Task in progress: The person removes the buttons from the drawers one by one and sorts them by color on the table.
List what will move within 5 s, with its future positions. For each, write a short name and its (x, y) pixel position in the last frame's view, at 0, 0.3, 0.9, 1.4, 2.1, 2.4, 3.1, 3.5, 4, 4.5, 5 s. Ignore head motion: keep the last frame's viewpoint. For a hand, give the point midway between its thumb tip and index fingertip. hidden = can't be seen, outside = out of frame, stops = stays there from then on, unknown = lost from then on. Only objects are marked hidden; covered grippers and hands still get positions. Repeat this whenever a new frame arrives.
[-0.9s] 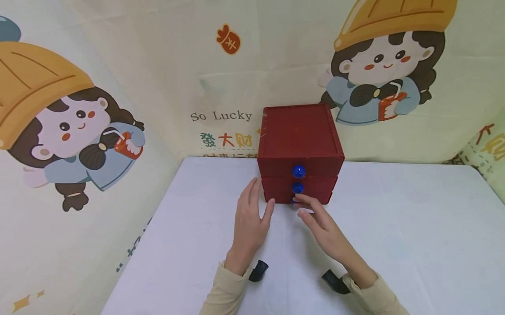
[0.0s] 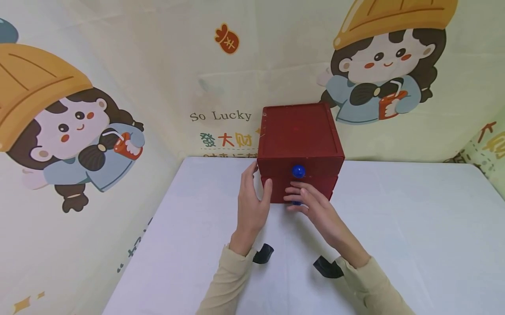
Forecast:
red drawer with blue knob: (301, 167) (301, 167) (301, 167) (301, 167) (301, 167) (301, 168) (301, 172) (301, 175) (302, 179) (302, 181) (303, 184)
left hand: (265, 170) (263, 162) (261, 155) stops
right hand: (295, 188) (295, 184) (294, 177) (293, 174) (293, 175) (293, 176) (294, 181) (295, 186) (295, 192) (296, 196) (296, 200)

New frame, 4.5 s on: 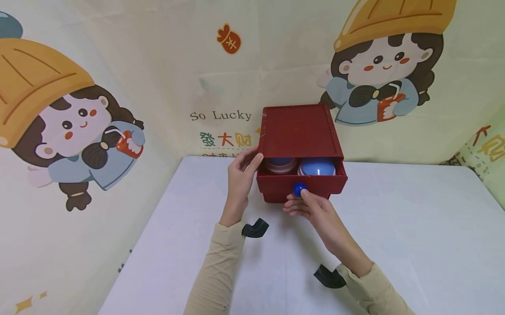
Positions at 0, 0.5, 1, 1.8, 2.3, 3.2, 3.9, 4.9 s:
red drawer with blue knob: (301, 181) (302, 184) (302, 187) (303, 191) (303, 194) (304, 197) stops
right hand: (295, 196) (295, 200) (296, 204) (297, 213) (297, 217) (299, 225) (301, 231) (300, 231)

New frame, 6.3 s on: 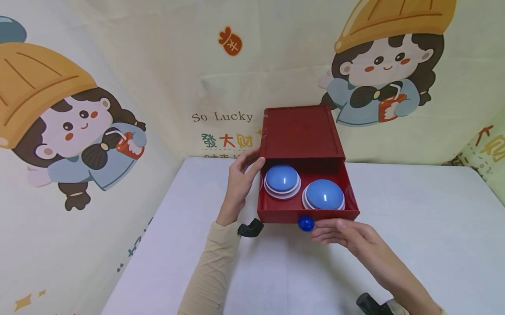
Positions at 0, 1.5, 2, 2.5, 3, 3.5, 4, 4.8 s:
right hand: (327, 226) (340, 203) (338, 192) (329, 189) (325, 189) (323, 192) (320, 196) (320, 199)

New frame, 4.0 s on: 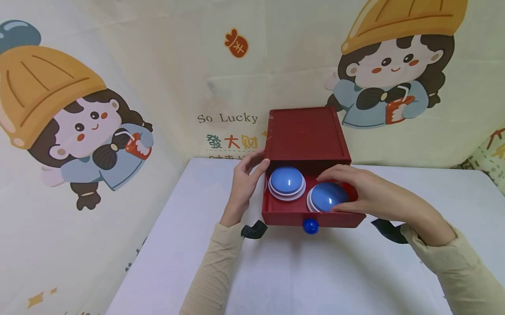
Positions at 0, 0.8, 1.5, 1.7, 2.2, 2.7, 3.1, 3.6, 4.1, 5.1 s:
blue button with white base: (327, 199) (327, 198) (325, 197) (325, 197) (326, 196) (326, 191) (328, 187) (333, 183) (343, 178) (362, 173)
right hand: (325, 199) (326, 202) (322, 200) (323, 201) (323, 200) (323, 196) (326, 192) (334, 189) (346, 185) (367, 181)

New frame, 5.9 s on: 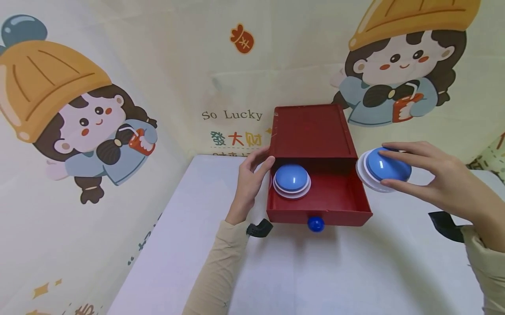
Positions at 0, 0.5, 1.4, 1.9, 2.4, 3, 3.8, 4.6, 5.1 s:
blue button with white base: (384, 169) (385, 170) (381, 176) (378, 181) (373, 184) (371, 190) (369, 197) stops
right hand: (388, 174) (388, 173) (380, 178) (375, 181) (372, 185) (368, 190) (363, 197) (362, 200) (362, 201)

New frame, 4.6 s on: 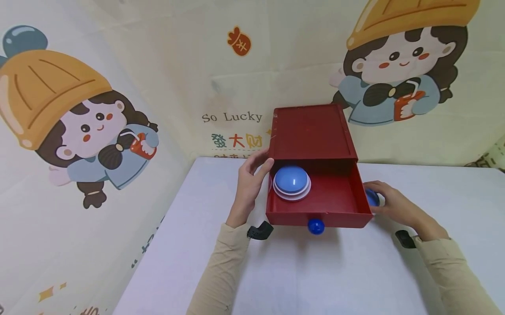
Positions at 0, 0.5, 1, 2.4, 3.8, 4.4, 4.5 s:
right hand: (364, 201) (364, 201) (364, 198) (368, 175) (361, 164) (350, 164) (347, 164)

